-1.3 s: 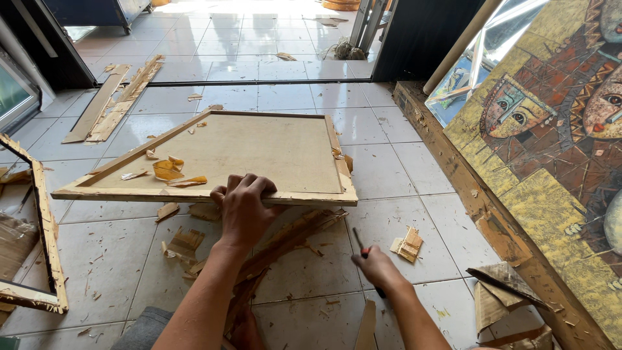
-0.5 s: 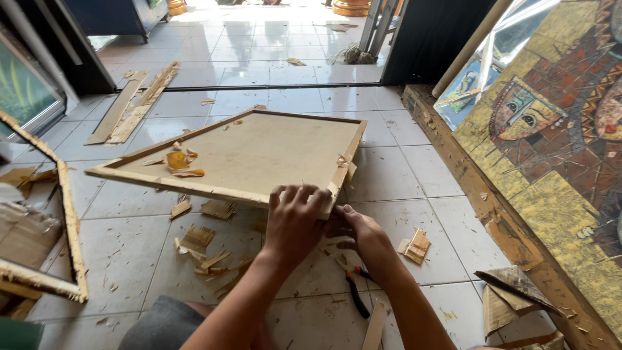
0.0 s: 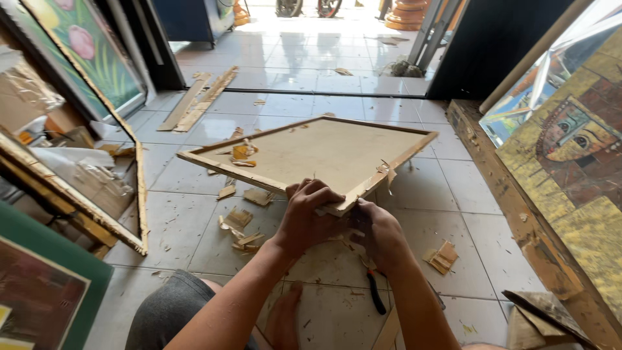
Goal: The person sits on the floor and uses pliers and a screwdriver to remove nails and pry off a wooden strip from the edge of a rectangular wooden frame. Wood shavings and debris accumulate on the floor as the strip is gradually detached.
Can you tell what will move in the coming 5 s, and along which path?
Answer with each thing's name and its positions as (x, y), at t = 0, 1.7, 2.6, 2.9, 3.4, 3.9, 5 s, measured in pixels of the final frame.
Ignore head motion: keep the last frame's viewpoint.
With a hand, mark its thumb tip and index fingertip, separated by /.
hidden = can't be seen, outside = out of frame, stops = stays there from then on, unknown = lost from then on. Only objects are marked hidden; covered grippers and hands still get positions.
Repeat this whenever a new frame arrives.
wooden frame with canvas panel: (311, 156) (293, 157) (283, 168) (291, 173) (282, 179) (274, 179) (260, 172)
red and black screwdriver: hidden hidden hidden (408, 286) (411, 276) (413, 267) (437, 202)
scrap of yellow-brown tape: (388, 172) (245, 177) (304, 164) hidden hidden hidden hidden
left hand: (352, 221)/(340, 201) (243, 163)/(271, 182) (279, 183)/(271, 198) (270, 188)/(260, 203) (331, 184)/(337, 211) (322, 187)/(331, 205) (365, 217)/(350, 217)
right hand: (361, 205)/(350, 200) (295, 157)/(293, 174) (293, 176)/(299, 172) (370, 195)/(369, 207) (362, 191)/(361, 206) (405, 260)/(411, 258) (426, 196)/(422, 190)

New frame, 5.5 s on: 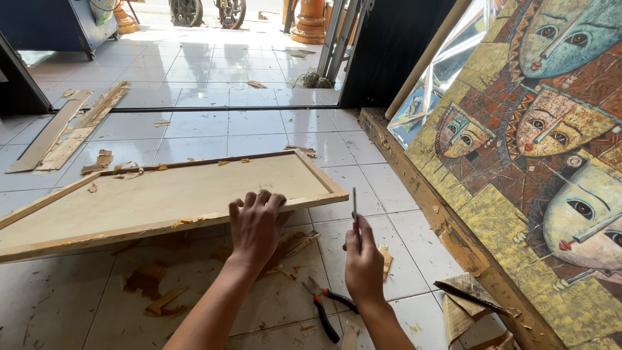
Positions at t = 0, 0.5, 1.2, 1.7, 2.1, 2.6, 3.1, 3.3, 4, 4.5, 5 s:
wooden frame with canvas panel: (175, 197) (184, 190) (183, 190) (172, 198) (169, 195) (221, 177) (226, 170) (223, 173) (194, 198) (168, 207) (170, 204)
red and black screwdriver: (356, 224) (352, 231) (346, 231) (339, 234) (337, 229) (320, 225) (360, 226) (356, 231) (369, 229) (352, 226) (323, 234)
left hand: (291, 211)/(284, 200) (294, 198)/(295, 189) (299, 204)/(293, 195) (298, 207)/(286, 200) (299, 199)/(283, 195) (312, 219)/(305, 206) (302, 195)/(302, 184) (306, 197)/(305, 185) (313, 207)/(316, 193) (289, 202)/(295, 189) (275, 203)/(287, 196)
right hand: (352, 230)/(355, 213) (344, 239)/(354, 206) (339, 238)/(347, 206) (332, 237)/(340, 207) (334, 231)/(339, 204) (325, 233)/(321, 201) (356, 241)/(361, 211) (354, 245)/(359, 216) (366, 234)/(371, 205) (352, 236)/(340, 216) (321, 244)/(329, 209)

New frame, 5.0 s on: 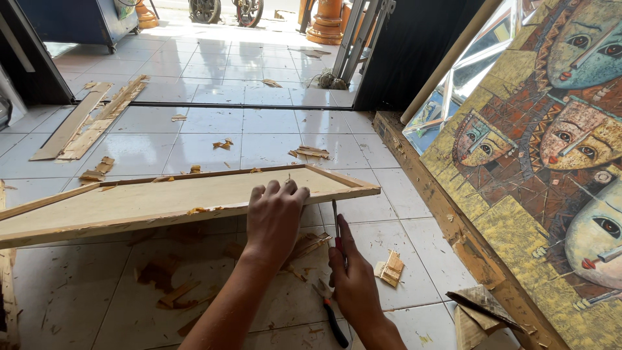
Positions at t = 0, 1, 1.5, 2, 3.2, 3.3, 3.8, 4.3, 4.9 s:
wooden frame with canvas panel: (185, 200) (183, 201) (182, 201) (181, 201) (185, 204) (185, 205) (204, 190) (205, 194) (205, 199)
left hand: (289, 204)/(300, 197) (298, 204)/(304, 202) (299, 207)/(305, 203) (301, 209)/(307, 202) (312, 209)/(310, 204) (310, 208)/(309, 204) (318, 208)/(320, 199) (315, 208)/(318, 204) (320, 213)/(320, 207)
right hand: (334, 248)/(342, 213) (339, 249)/(338, 215) (338, 250)/(337, 217) (337, 250)/(338, 217) (338, 239)/(320, 239) (340, 240)/(324, 240) (351, 242)/(337, 254) (352, 245)/(335, 258) (342, 243)/(338, 269)

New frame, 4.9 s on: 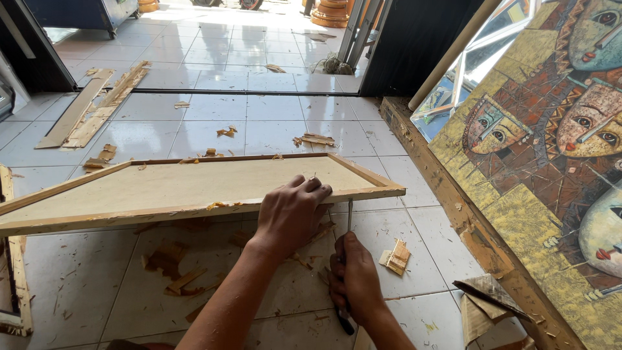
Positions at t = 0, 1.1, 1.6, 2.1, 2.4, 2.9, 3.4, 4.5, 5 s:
red and black screwdriver: (349, 234) (351, 231) (361, 221) (358, 218) (353, 232) (340, 232) (329, 239) (329, 238) (332, 231)
left hand: (326, 202)/(326, 197) (330, 201)/(328, 193) (329, 209)/(333, 205) (310, 206)/(320, 191) (288, 201)/(296, 197) (288, 197)/(300, 188) (288, 198)/(299, 195) (301, 202)/(307, 198) (308, 200)/(310, 195)
right hand: (349, 233)/(344, 259) (356, 222)/(350, 254) (362, 215)/(352, 235) (352, 232)/(345, 206) (339, 233)/(337, 231) (337, 241)/(341, 207) (328, 247)/(329, 212) (330, 237)/(322, 215) (334, 234)/(319, 222)

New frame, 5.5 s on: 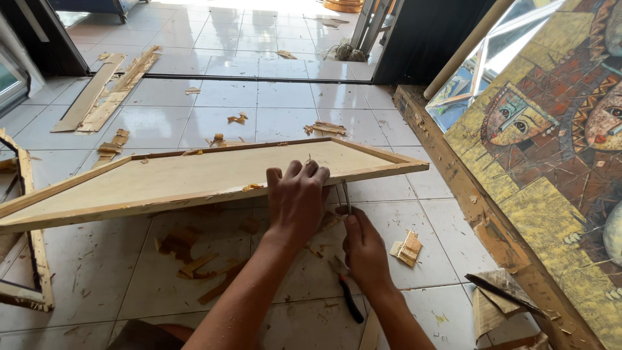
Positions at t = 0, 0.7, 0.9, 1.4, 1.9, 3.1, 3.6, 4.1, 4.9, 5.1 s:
wooden frame with canvas panel: (224, 177) (224, 180) (226, 180) (224, 179) (223, 171) (228, 176) (228, 177) (229, 176) (236, 176) (239, 175)
red and black screwdriver: (349, 217) (351, 228) (352, 229) (356, 217) (332, 224) (330, 229) (328, 230) (329, 227) (337, 229) (339, 228)
left hand: (320, 186)/(323, 181) (322, 190)/(325, 185) (324, 189)/(327, 183) (318, 190)/(312, 179) (305, 186)/(290, 176) (310, 191)/(312, 179) (310, 193)/(311, 183) (312, 198)/(312, 188) (309, 194)/(320, 182) (315, 195)/(323, 184)
right hand: (351, 217)/(335, 216) (352, 208)/(352, 242) (353, 209)/(346, 242) (353, 232)/(347, 230) (331, 239)/(335, 201) (329, 239)/(331, 206) (328, 240)/(328, 207) (325, 239)/(330, 206) (335, 233)/(331, 223) (335, 229)/(336, 251)

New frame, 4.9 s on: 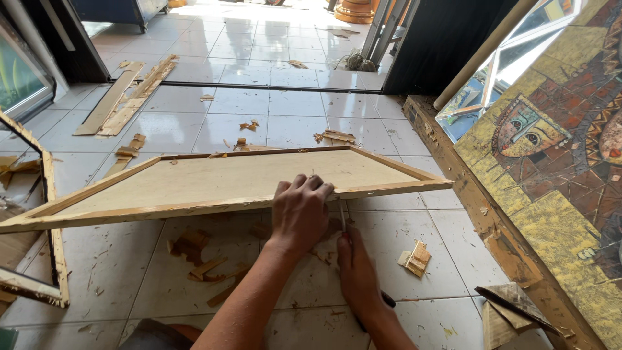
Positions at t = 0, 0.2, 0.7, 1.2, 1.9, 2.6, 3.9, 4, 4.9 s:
wooden frame with canvas panel: (248, 181) (251, 180) (251, 182) (258, 184) (255, 178) (259, 184) (264, 183) (264, 183) (270, 180)
red and black screwdriver: (346, 236) (348, 236) (350, 241) (364, 236) (350, 228) (347, 236) (348, 235) (348, 237) (357, 234)
left hand: (319, 201)/(330, 189) (325, 201)/(333, 191) (327, 199)/(336, 190) (324, 193)/(334, 188) (305, 199)/(320, 184) (319, 203)/(324, 192) (326, 203)/(331, 191) (328, 202)/(332, 192) (322, 200)/(333, 188)
right hand: (344, 240)/(340, 230) (344, 236)/(344, 259) (348, 225)/(349, 255) (367, 217)/(362, 248) (351, 236)/(349, 207) (348, 238)/(350, 214) (348, 233)/(344, 226) (348, 231)/(344, 242) (358, 235)/(343, 238)

